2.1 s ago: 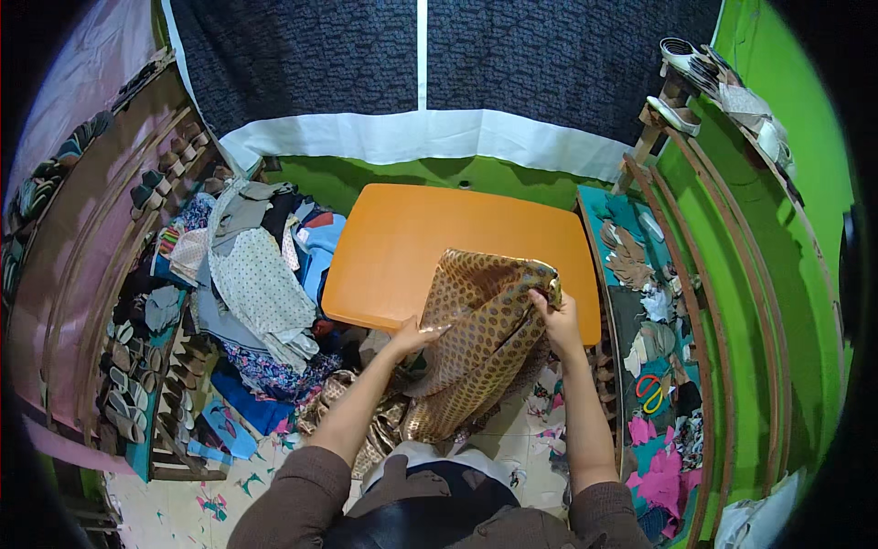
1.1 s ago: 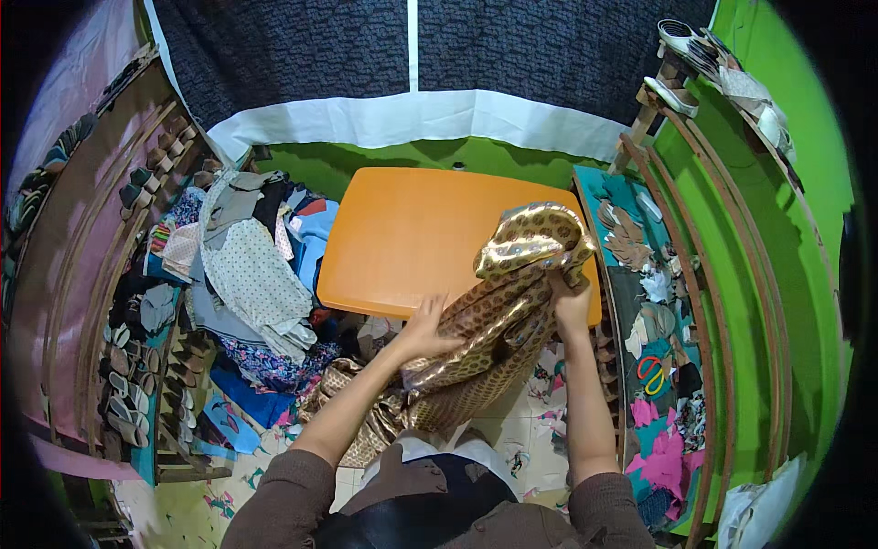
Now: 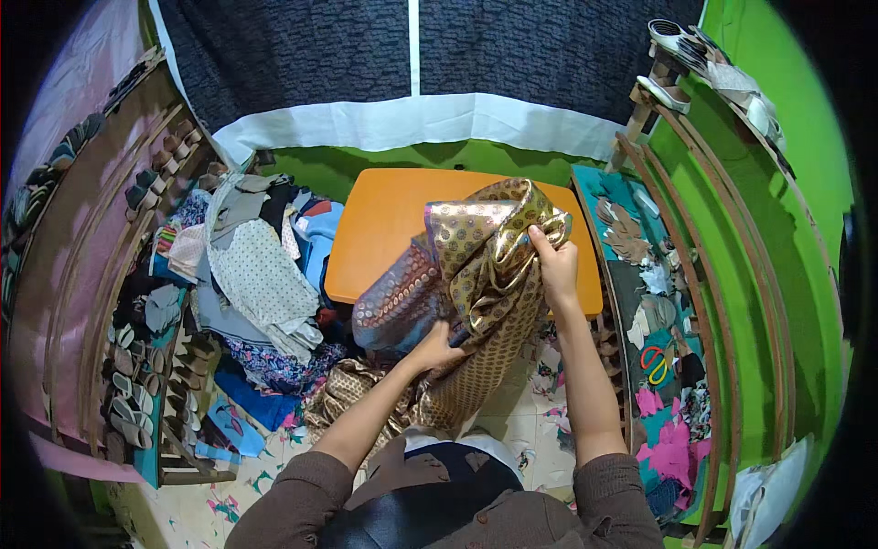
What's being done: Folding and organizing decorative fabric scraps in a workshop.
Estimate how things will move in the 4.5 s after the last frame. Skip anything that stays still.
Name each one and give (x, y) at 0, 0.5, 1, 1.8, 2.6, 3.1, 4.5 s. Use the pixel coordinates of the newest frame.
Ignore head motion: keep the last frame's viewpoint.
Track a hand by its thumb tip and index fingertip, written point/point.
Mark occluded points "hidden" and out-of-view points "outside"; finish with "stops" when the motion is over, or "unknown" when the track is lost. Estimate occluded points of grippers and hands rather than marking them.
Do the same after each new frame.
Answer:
long shiny gold patterned fabric: (469, 309) (476, 316) (487, 323) (508, 363) (463, 433) (464, 416) (469, 421)
left hand: (466, 347)/(448, 318) (468, 304)/(470, 294) (482, 313)/(482, 315) (501, 354)/(494, 332) (339, 321)/(323, 320) (291, 237)/(284, 222) (501, 313)/(493, 281)
right hand: (535, 231)/(531, 240) (550, 240)/(547, 240) (575, 247)/(567, 248) (570, 300)/(568, 292) (680, 308)/(673, 301) (707, 291)/(700, 275) (518, 321)/(520, 313)

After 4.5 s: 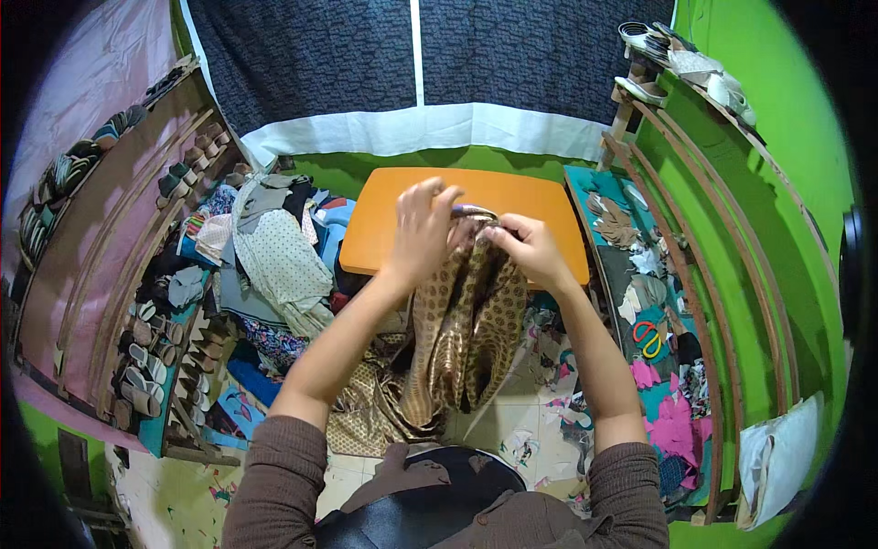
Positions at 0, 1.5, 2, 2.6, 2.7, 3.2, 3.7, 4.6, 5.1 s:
long shiny gold patterned fabric: (453, 329) (469, 335) (475, 327) (481, 326) (478, 333) (459, 307) (432, 275) (468, 240) (496, 195)
left hand: (474, 235)/(464, 204) (380, 275)/(380, 267) (445, 318)/(457, 334) (421, 335)/(418, 327) (413, 333)/(411, 333) (353, 234)/(357, 227) (287, 182)/(294, 169) (379, 138)/(383, 140) (507, 90)/(508, 91)
right hand: (487, 239)/(490, 238) (634, 253)/(628, 257) (599, 215)/(589, 220) (618, 215)/(611, 222) (628, 226)/(622, 233) (636, 253)/(638, 260) (614, 257)/(612, 238) (601, 179)/(593, 175) (517, 93)/(511, 92)

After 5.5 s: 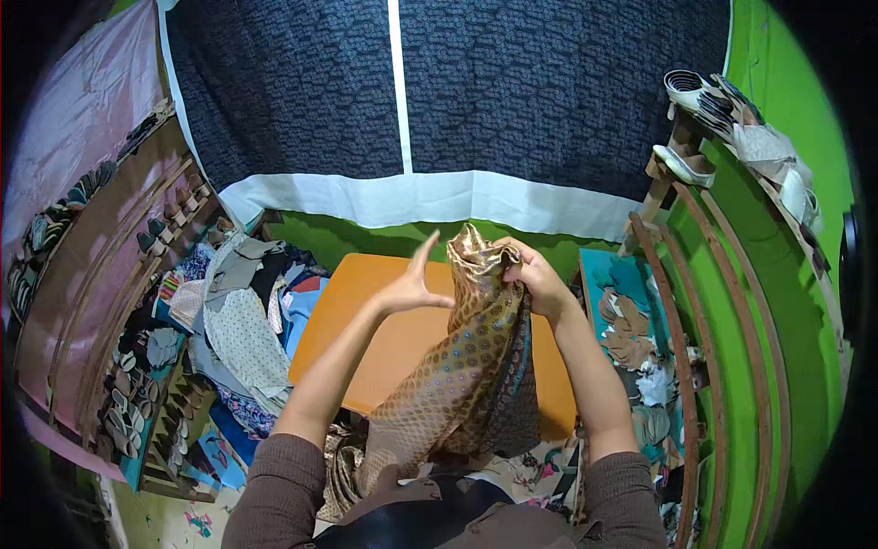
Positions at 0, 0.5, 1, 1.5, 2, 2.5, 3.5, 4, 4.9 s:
long shiny gold patterned fabric: (456, 384) (419, 465) (395, 537) (437, 501) (452, 366) (459, 288) (454, 347) (437, 359) (453, 383)
left hand: (459, 298)/(441, 233) (398, 381)/(405, 367) (336, 483)/(337, 464) (395, 451)/(393, 427) (405, 240)/(404, 232) (418, 152)/(419, 142) (374, 376)/(353, 362) (359, 407)/(350, 404) (422, 445)/(421, 445)
right hand: (507, 275)/(490, 250) (530, 429)/(521, 410) (549, 495)/(552, 466) (600, 420)/(605, 381) (562, 250)/(553, 239) (536, 165)/(530, 159) (541, 390)/(562, 383) (485, 425)/(506, 422) (502, 441)/(496, 444)

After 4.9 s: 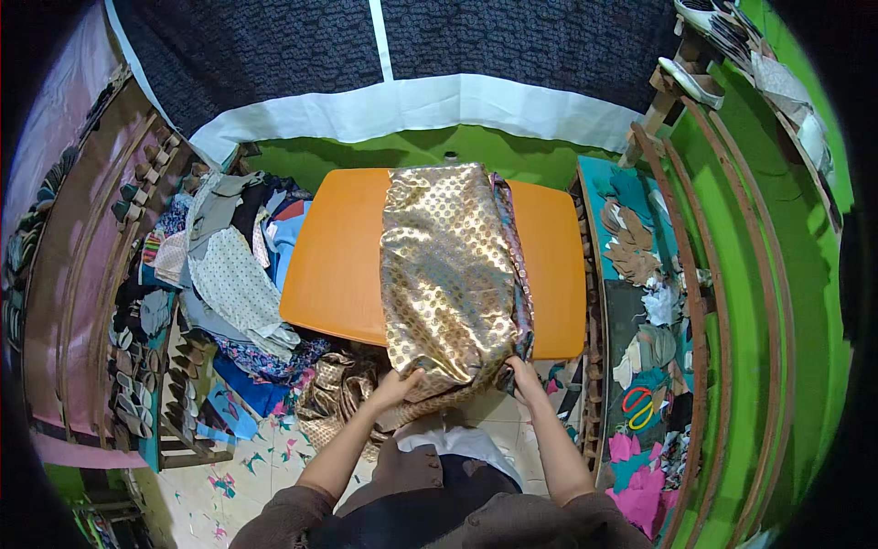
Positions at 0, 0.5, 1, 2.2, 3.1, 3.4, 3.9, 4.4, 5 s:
long shiny gold patterned fabric: (450, 299) (439, 346) (401, 449) (500, 436) (451, 261) (458, 229) (455, 265) (463, 264) (453, 273)
left hand: (423, 371)/(422, 370) (403, 414)/(402, 403) (339, 481)/(339, 467) (428, 355)/(439, 339) (397, 123)/(402, 131) (409, 97)/(416, 105) (407, 166)/(388, 171) (459, 255)/(457, 233) (407, 340)/(408, 313)
right hand: (506, 360)/(501, 363) (498, 401)/(492, 405) (491, 479)/(485, 480) (668, 386)/(648, 378) (527, 143)/(519, 144) (523, 112)/(514, 117) (520, 187)/(528, 197) unknown

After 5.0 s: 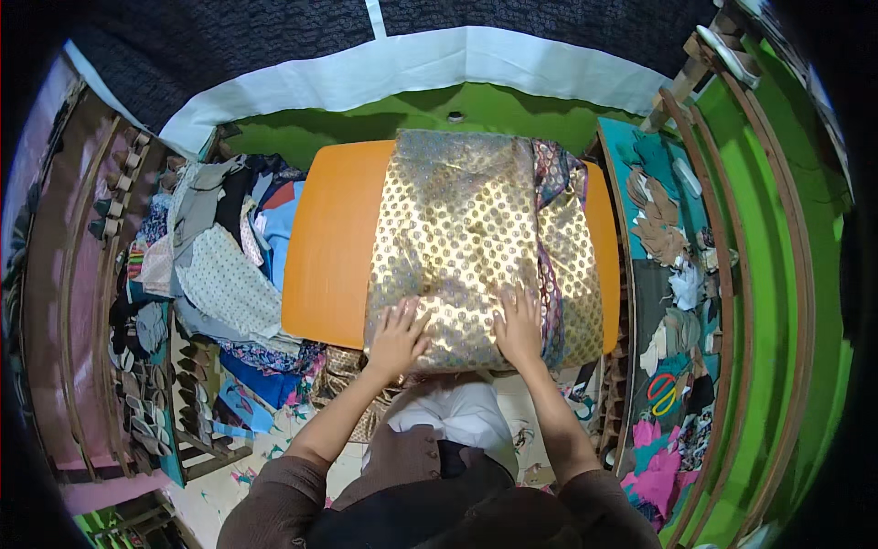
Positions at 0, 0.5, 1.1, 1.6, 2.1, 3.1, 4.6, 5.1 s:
long shiny gold patterned fabric: (473, 261) (477, 288) (479, 290) (476, 314) (474, 330) (443, 491) (452, 227) (460, 229)
left hand: (426, 341)/(426, 312) (414, 404)/(403, 381) (401, 350)/(381, 336) (381, 349)/(388, 339) (418, 379)/(417, 365) (328, 518)/(331, 487) (370, 84)/(376, 90) (425, 206)/(410, 184)
right hand: (499, 316)/(506, 292) (526, 398)/(521, 394) (554, 344)/(577, 347) (569, 338)/(561, 333) (537, 358)/(540, 356) (580, 488)/(570, 461) (533, 91)/(529, 96) (501, 210)/(523, 189)

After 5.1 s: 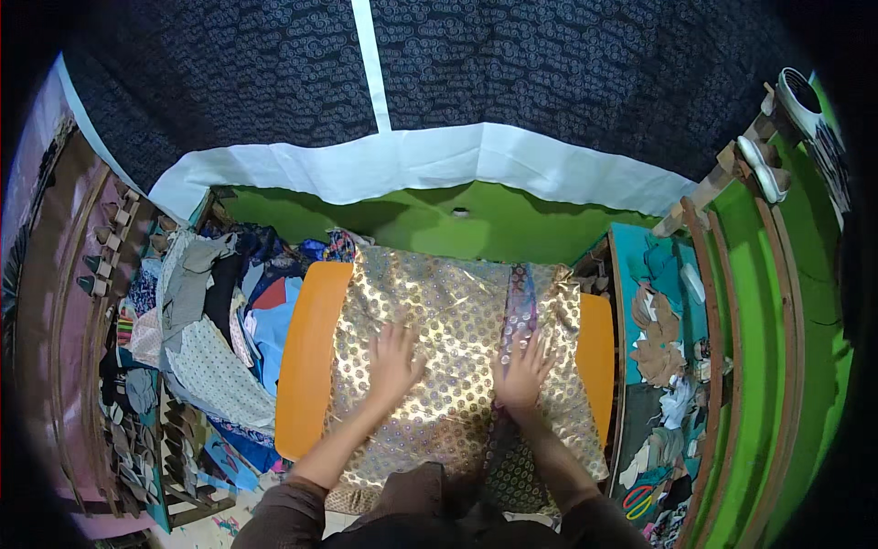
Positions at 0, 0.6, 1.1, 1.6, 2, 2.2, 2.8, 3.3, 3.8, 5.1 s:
long shiny gold patterned fabric: (457, 377) (460, 400) (447, 431) (444, 431) (440, 443) (434, 464) (450, 485) (439, 545) (471, 548) (458, 472)
left hand: (421, 349)/(408, 321) (448, 451)/(441, 425) (414, 520)/(407, 502) (357, 472)/(331, 450) (366, 487)/(363, 479) (394, 515)/(397, 508) (404, 523)/(400, 512) outside (465, 523)/(439, 498) (373, 501)/(361, 481)
right hand: (501, 352)/(527, 329) (480, 444)/(493, 419) (459, 518)/(457, 507) (417, 526)/(414, 518) (398, 534)/(403, 523) (382, 518)/(399, 507) (433, 524)/(440, 503) (461, 542)/(471, 528) outside (497, 511)/(502, 492)

